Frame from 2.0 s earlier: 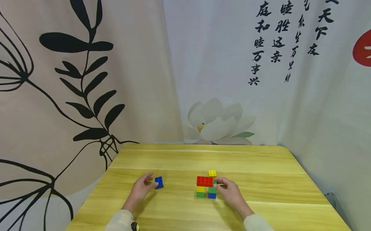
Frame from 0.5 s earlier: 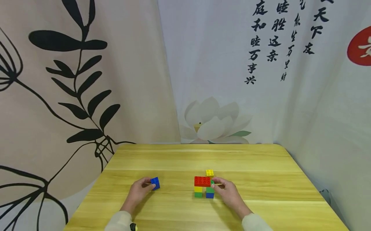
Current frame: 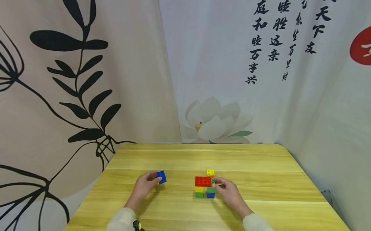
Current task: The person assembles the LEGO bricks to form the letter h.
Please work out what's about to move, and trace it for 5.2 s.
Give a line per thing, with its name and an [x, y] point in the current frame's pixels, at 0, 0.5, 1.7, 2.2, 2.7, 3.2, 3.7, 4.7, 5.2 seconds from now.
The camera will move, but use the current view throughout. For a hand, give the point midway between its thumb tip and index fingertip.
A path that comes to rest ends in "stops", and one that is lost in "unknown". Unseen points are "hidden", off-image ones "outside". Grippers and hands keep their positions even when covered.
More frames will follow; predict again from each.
blue square LEGO brick: [162, 177] [176, 171] [198, 174] [199, 175] [199, 176] stops
left hand: [157, 175] [171, 168] [193, 171] [195, 173] [195, 174] [196, 174] [196, 174] [195, 178] [195, 178]
right hand: [208, 182] [208, 182] [208, 182] [208, 182] [208, 182] [208, 182] [208, 182] [209, 172] [213, 171]

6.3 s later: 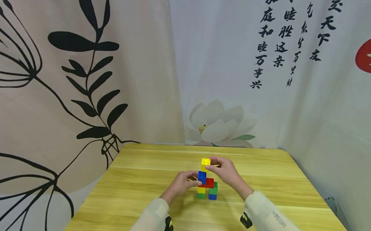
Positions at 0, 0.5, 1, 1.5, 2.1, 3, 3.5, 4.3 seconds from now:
right hand: [203, 163] [199, 167] [200, 169] [200, 169] [211, 175] [211, 184] [211, 185] [209, 189]

